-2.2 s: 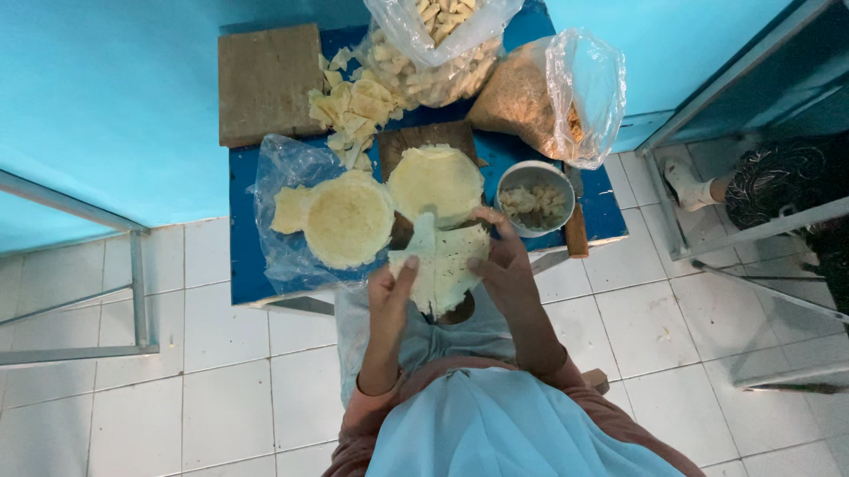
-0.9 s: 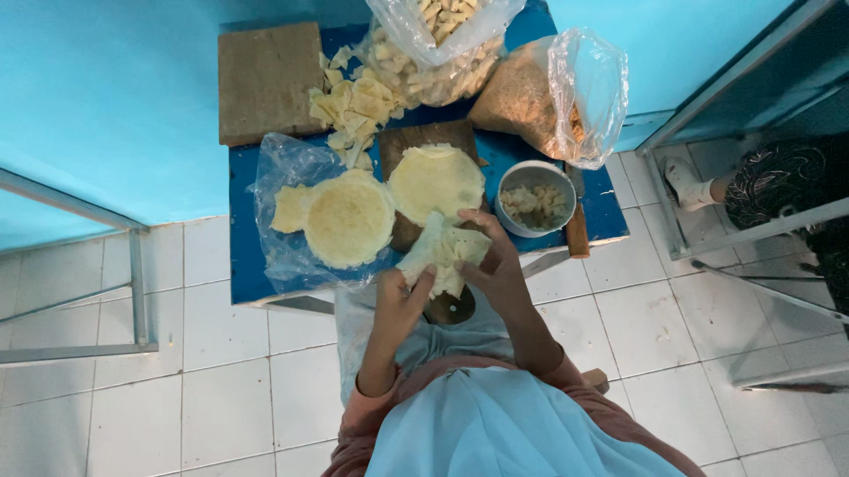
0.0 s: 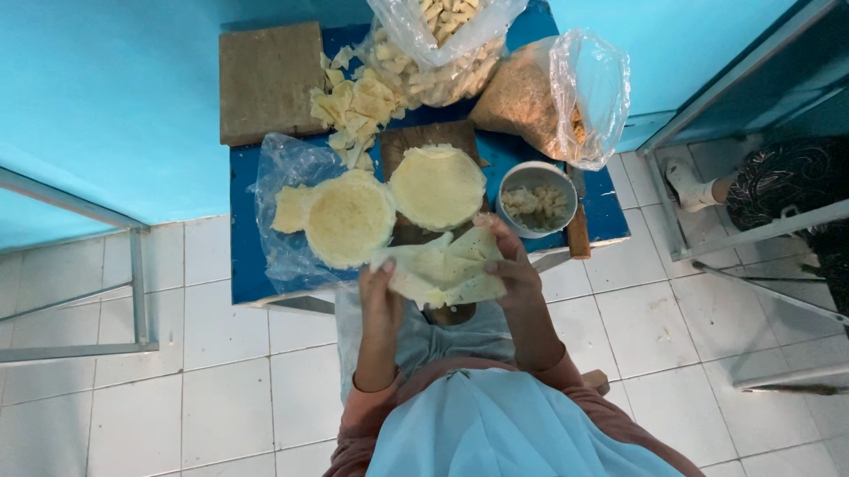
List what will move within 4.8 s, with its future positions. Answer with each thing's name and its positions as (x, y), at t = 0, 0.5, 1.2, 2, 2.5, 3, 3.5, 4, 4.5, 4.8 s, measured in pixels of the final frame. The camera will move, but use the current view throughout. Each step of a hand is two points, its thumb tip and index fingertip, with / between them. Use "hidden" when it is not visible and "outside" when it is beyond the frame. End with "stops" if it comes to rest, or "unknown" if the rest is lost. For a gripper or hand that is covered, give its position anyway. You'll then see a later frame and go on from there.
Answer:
thin round pastry wrapper: (464, 265) (452, 270) (458, 280) (452, 272) (458, 258) (491, 249) (466, 255) (448, 152) (441, 180) (442, 175)
thin round pastry wrapper: (409, 269) (405, 253) (416, 254) (428, 256) (403, 254) (369, 247) (347, 220) hidden hidden hidden
left hand: (388, 260)/(392, 249) (418, 258)/(407, 238) (451, 256)/(439, 232) (455, 264)/(431, 230) (424, 248)/(400, 229) (375, 229)/(354, 218) (450, 261)/(453, 230) (431, 181)/(422, 156) (418, 186)/(419, 176) (414, 155)/(414, 149)
right hand: (492, 267)/(479, 219) (466, 295)/(456, 243) (460, 255)/(470, 210) (467, 255)/(474, 209) (476, 251)/(486, 205) (498, 239)/(507, 196) (482, 251)/(475, 209) (457, 178)/(449, 164) (473, 180)/(473, 143) (470, 146)/(476, 124)

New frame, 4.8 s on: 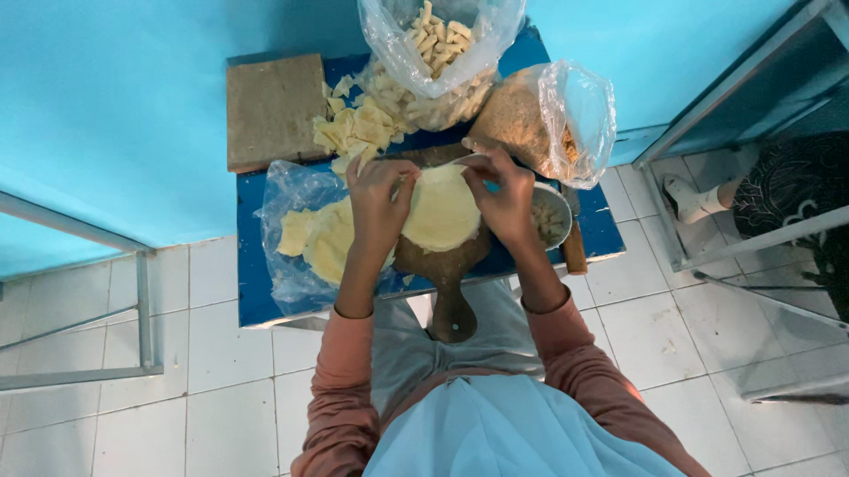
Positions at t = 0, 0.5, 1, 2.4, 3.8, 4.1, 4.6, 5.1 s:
stack of round yellow pastry wrappers: (333, 241) (333, 241) (333, 241) (333, 241) (352, 231) (348, 232) (400, 241) (429, 253)
left hand: (413, 177)/(413, 172) (418, 199)/(416, 185) (420, 222)/(423, 214) (443, 215)/(435, 190) (396, 260)/(378, 241) (378, 236)/(373, 236) (391, 243)/(392, 241) (420, 257)/(422, 252)
right hand: (467, 168)/(471, 147) (468, 195)/(469, 167) (461, 222)/(451, 204) (454, 220)/(441, 168) (446, 253)/(430, 208) (449, 259)/(448, 243) (426, 281)/(437, 231) (448, 255)/(458, 220)

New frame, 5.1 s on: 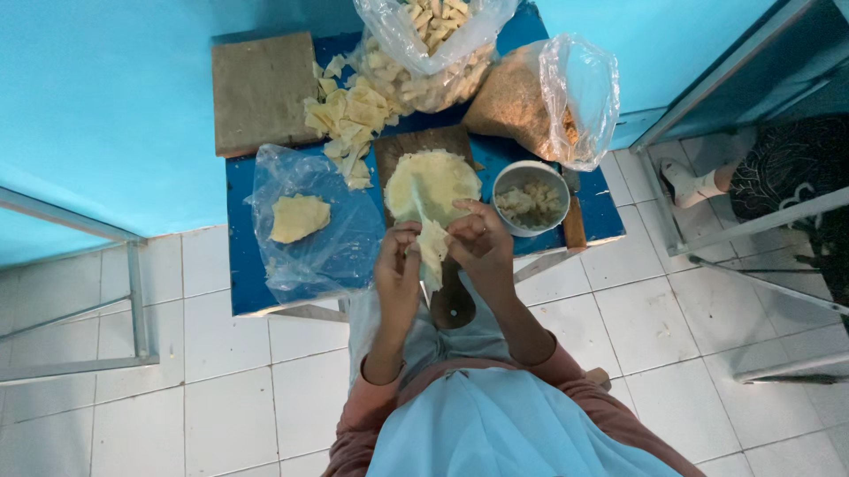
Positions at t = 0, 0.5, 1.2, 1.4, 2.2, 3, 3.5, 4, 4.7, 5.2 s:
stack of round yellow pastry wrappers: (427, 238) (420, 241) (418, 249) (413, 253) (405, 261) (419, 282) (422, 250) (405, 251) (394, 250) (340, 264)
thin round pastry wrapper: hidden hidden hidden (425, 275) (424, 279) (443, 281) (442, 253) (441, 254) (441, 249) (464, 251)
left hand: (417, 243)/(419, 238) (416, 243)/(412, 249) (417, 258)/(407, 253) (409, 252)/(403, 259) (404, 260)/(397, 247) (415, 267)/(413, 259) (403, 254)/(403, 238) (385, 252)/(388, 237) (395, 258)/(395, 250) (298, 254)/(308, 247)
right hand: (446, 240)/(456, 205) (440, 248)/(447, 214) (433, 254)/(437, 221) (436, 256)/(441, 224) (435, 262)/(435, 229) (442, 258)/(444, 213) (422, 274)/(444, 197) (438, 264)/(458, 182) (447, 261)/(461, 184) (499, 260)/(471, 181)

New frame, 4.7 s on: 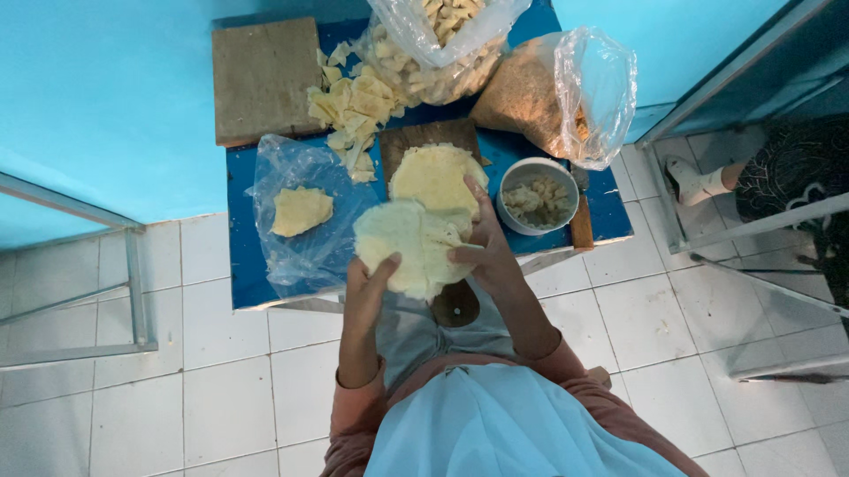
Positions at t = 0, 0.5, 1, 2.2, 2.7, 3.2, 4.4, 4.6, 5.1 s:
stack of round yellow pastry wrappers: (398, 246) (342, 259) (346, 207) (370, 153) (323, 177) (323, 177) (315, 135) (353, 175) (427, 238)
thin round pastry wrapper: (446, 246) (469, 250) (464, 250) (505, 202) (463, 227) (441, 190) stops
left hand: (397, 254)/(398, 245) (299, 248)/(309, 241) (388, 218)/(356, 205) (360, 163)/(353, 164) (454, 213)/(456, 205) (429, 165)/(420, 150) (305, 132)/(300, 134) (339, 170)/(335, 173) (435, 258)/(431, 249)
right hand: (452, 259)/(467, 180) (505, 260)/(478, 177) (491, 262)/(457, 196) (513, 178)/(519, 124) (474, 210)/(453, 163) (455, 157)/(435, 118) (453, 212)/(439, 176) (439, 219)/(434, 174) (452, 247)/(469, 196)

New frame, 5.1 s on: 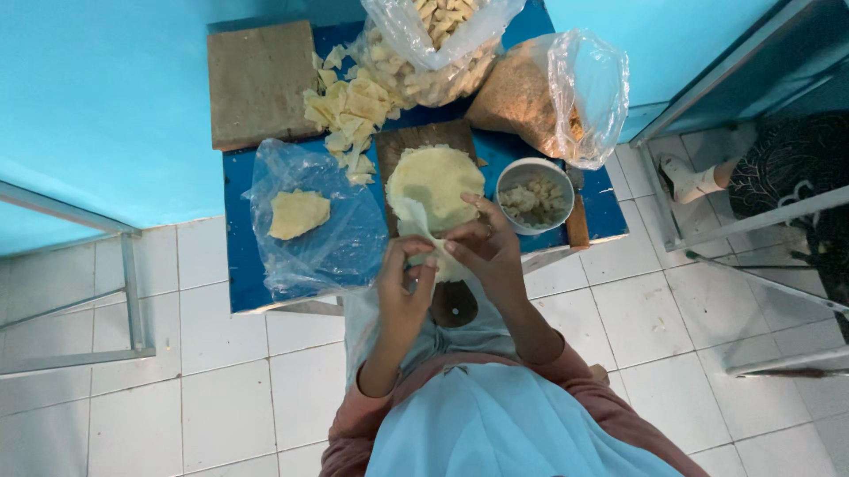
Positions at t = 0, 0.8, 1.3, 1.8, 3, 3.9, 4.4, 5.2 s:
stack of round yellow pastry wrappers: (424, 238) (420, 243) (420, 262) (425, 245) (438, 260) (436, 271) stops
left hand: (432, 259)/(429, 250) (419, 264)/(421, 260) (397, 256)/(399, 255) (422, 261)/(417, 250) (438, 262)/(434, 267) (441, 269)/(435, 272) (449, 281)/(435, 269) (428, 278)/(430, 262)
right hand: (449, 248)/(466, 197) (432, 274)/(448, 222) (429, 284)/(433, 240) (435, 275)/(447, 239) (450, 275)/(464, 228) (448, 269)/(459, 223) (446, 277)/(458, 220) (444, 260)/(453, 210)

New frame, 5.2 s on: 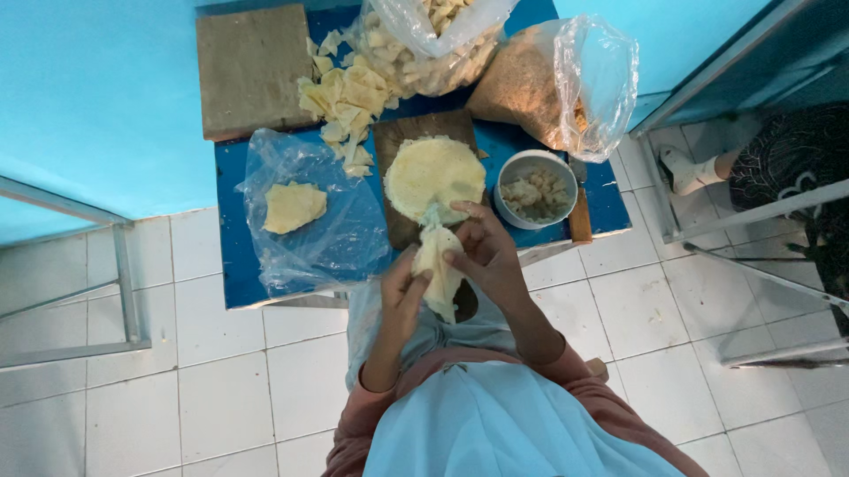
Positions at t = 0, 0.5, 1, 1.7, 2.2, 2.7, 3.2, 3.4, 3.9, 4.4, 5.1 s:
stack of round yellow pastry wrappers: (436, 265) (426, 271) (420, 270) (367, 265) (402, 283) (350, 277) (335, 206) (358, 200) (358, 200) (358, 200) (368, 186)
thin round pastry wrapper: hidden hidden (447, 265) (434, 261) (448, 261) (454, 251) (471, 232) (456, 240) (437, 162) (440, 181) (440, 177)
left hand: (428, 273)/(430, 257) (428, 266)/(413, 258) (413, 269)/(416, 252) (342, 277)/(343, 247) (389, 278)/(391, 252) (311, 284)/(308, 261) (400, 230)/(368, 199) (450, 247)/(451, 229) (412, 177)/(416, 171) (422, 212)/(411, 186) (395, 206)/(388, 201)
right hand: (444, 256)/(453, 204) (437, 270)/(444, 236) (438, 262)/(450, 196) (448, 257)/(455, 196) (435, 270)/(442, 203) (465, 239)/(479, 176) (464, 247)/(468, 180) (462, 246)/(451, 184) (464, 176)/(450, 150) (472, 206)/(444, 180) (439, 208)/(424, 180)

